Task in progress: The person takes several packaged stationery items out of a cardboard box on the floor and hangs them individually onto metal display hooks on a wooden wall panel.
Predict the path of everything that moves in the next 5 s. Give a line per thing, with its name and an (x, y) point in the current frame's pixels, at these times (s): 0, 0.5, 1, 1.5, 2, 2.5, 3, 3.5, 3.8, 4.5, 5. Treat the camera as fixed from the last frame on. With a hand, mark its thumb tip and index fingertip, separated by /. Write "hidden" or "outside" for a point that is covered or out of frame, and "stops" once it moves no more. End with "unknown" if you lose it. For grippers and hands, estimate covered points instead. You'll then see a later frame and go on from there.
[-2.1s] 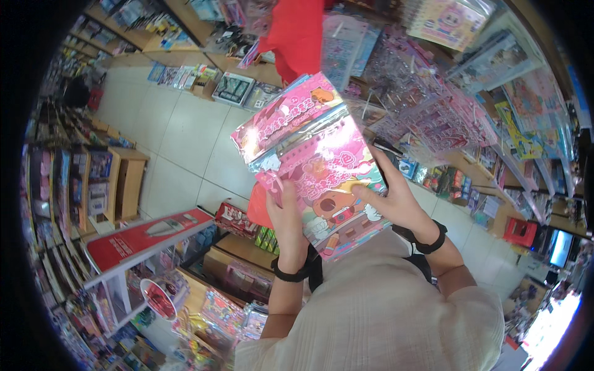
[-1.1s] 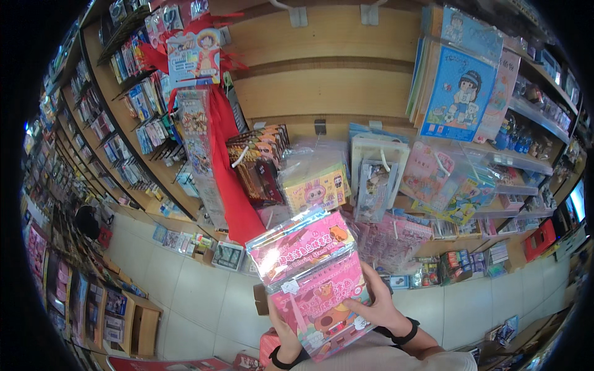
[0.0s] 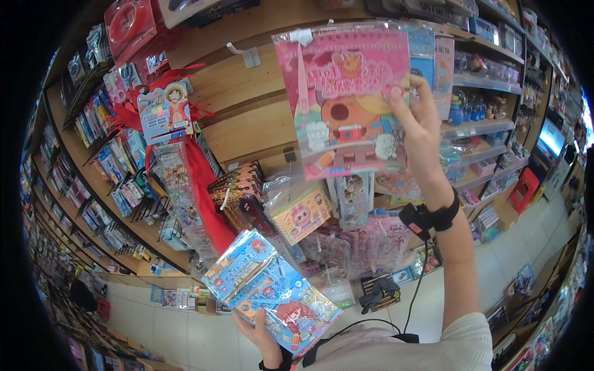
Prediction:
pink capybara coloring set packet: (346, 95) (337, 55) (345, 87) (351, 93) (346, 105) (347, 100) (345, 126) (345, 227) (322, 237) (332, 284) (331, 274)
blue cartoon girl coloring set packet: (274, 292) (266, 295) (266, 298) (268, 299) (270, 297) (271, 297) (269, 293) (314, 303) (317, 304) (330, 345) (331, 334)
stack of coloring set packets: (276, 290) (268, 293) (268, 296) (270, 297) (272, 295) (273, 295) (270, 291) (311, 288) (316, 282) (327, 325) (330, 313)
left hand: (260, 310)/(236, 300) (256, 316)/(232, 303) (254, 317)/(231, 304) (257, 316)/(234, 303) (258, 314)/(236, 302) (260, 315)/(236, 302) (260, 316)/(239, 301) (288, 310)/(284, 283) (296, 311)/(288, 293) (298, 339)/(287, 316) (302, 336)/(299, 318)
right hand: (392, 95)/(394, 83) (381, 34)/outside (385, 81)/(384, 45) (394, 92)/(391, 46) (391, 98)/(383, 40) (398, 97)/(389, 31) (400, 129)/(385, 60) (370, 254)/(356, 214) (354, 250)/(357, 199) (351, 273)/(329, 256) (354, 271)/(338, 251)

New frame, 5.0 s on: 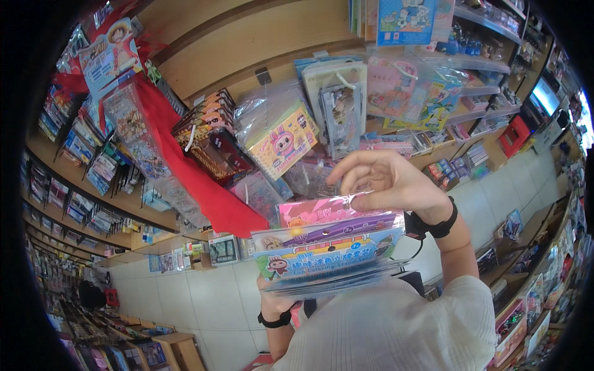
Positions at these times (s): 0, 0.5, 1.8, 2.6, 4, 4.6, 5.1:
pink capybara coloring set packet: (325, 211) (326, 208) hidden (292, 218) (326, 249) (319, 254) (291, 244)
blue cartoon girl coloring set packet: (332, 283) (336, 277) (336, 243) (232, 263) (306, 288) (302, 289) (265, 284)
stack of coloring set packets: (329, 258) (331, 251) (323, 221) (234, 260) (306, 288) (302, 289) (265, 283)
left hand: (300, 288)/(295, 268) (303, 284)/(297, 263) (315, 261)/(288, 230) (226, 280)/(214, 276) (307, 295)/(307, 296) (301, 297)/(301, 297) (261, 298)/(261, 294)
right hand: (357, 208)/(333, 182) (363, 206)/(346, 134) (324, 193)/(313, 181) (359, 136)/(355, 146) (341, 247)/(329, 249) (330, 249)/(329, 250) (321, 248)/(320, 249)

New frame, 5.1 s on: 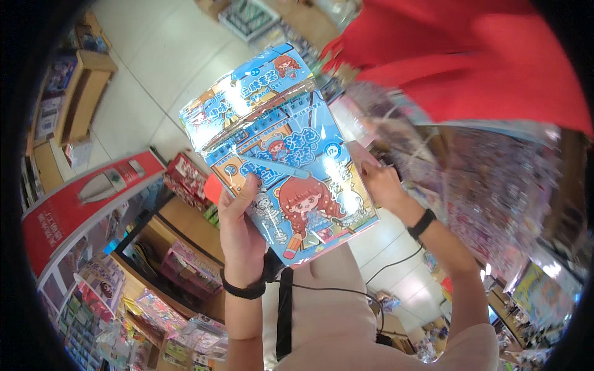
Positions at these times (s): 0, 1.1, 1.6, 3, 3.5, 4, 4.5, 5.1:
blue cartoon girl coloring set packet: (283, 158) hidden hidden hidden hidden outside hidden hidden
peach capybara coloring set packet: hidden hidden hidden hidden hidden hidden outside (474, 325)
stack of coloring set packets: (283, 156) hidden hidden hidden hidden (453, 340) (435, 362) (469, 327)

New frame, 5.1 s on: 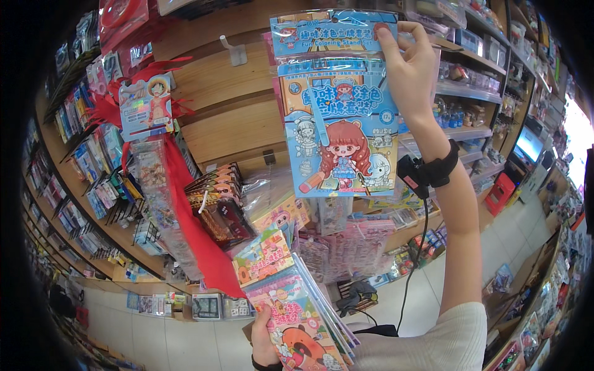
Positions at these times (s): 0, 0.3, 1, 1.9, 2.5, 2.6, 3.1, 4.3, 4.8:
blue cartoon girl coloring set packet: (338, 104) (336, 107) (337, 111) (293, 139) (293, 139) (293, 139) hidden hidden hidden
peach capybara coloring set packet: (290, 311) (290, 312) (291, 312) (277, 287) (311, 297) (314, 259) (325, 91) (328, 105) (309, 95)
stack of coloring set packets: (302, 311) (302, 312) (303, 312) (273, 286) (301, 311) (305, 325) (309, 299) (309, 307) (305, 307)
left hand: (262, 304)/(277, 295) (262, 305)/(277, 295) (262, 307)/(277, 296) (254, 299)/(255, 286) (275, 310)/(297, 300) (281, 311)/(298, 301) (286, 312)/(292, 300) (282, 313)/(289, 303) (283, 314)/(286, 302)
right hand: (379, 34)/(389, 31) (375, 33)/(384, 27) (374, 37)/(348, 22) (282, 200)/(280, 184) (296, 234)/(301, 225) (308, 185)/(312, 177) (352, 17)/(357, 16) (350, 26)/(360, 22) (308, 77)/(297, 36)

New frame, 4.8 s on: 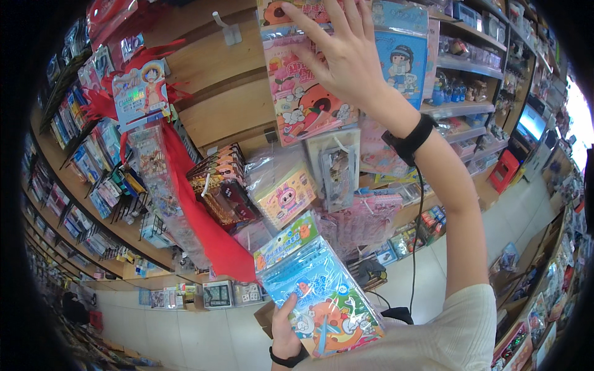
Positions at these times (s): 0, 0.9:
peach capybara coloring set packet: (308, 67) (323, 78)
stack of coloring set packets: (316, 288) (301, 283)
right hand: (306, 48)/(292, 8) (302, 245)/(292, 227)

